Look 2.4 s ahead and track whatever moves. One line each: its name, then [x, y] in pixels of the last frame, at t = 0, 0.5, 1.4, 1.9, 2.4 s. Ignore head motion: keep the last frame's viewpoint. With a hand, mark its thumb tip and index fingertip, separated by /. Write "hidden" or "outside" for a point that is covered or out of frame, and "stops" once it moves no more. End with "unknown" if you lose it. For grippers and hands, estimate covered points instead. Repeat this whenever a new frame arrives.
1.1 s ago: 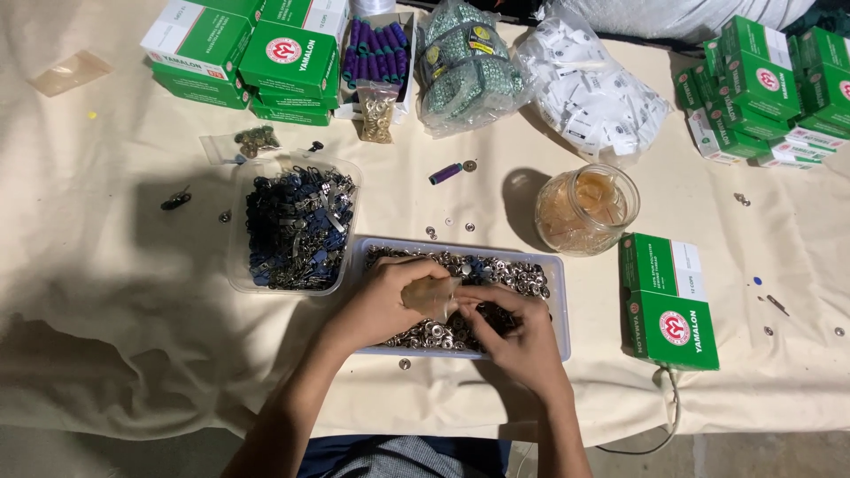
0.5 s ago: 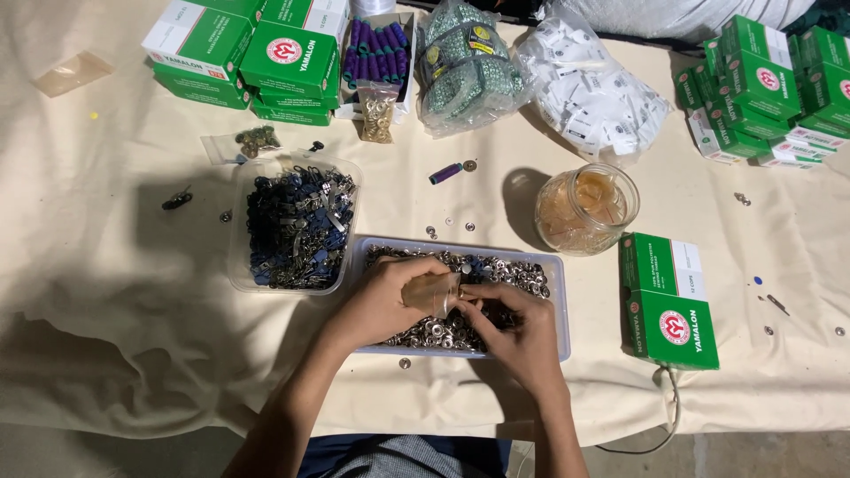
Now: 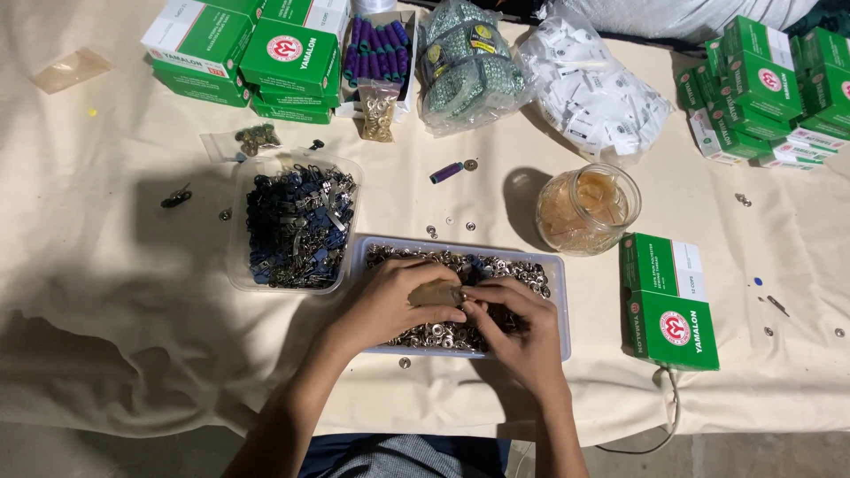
small clear brownish plastic pouch: [436, 293] [427, 271] [437, 280] stops
left hand: [462, 318]/[461, 289] [453, 288]/[451, 255] [432, 292]/[454, 263] [423, 287]/[448, 274] [424, 290]/[445, 279]
right hand: [466, 305]/[463, 292] [486, 280]/[477, 273] [465, 299]/[459, 289] [461, 305]/[458, 295] [468, 292]/[461, 284]

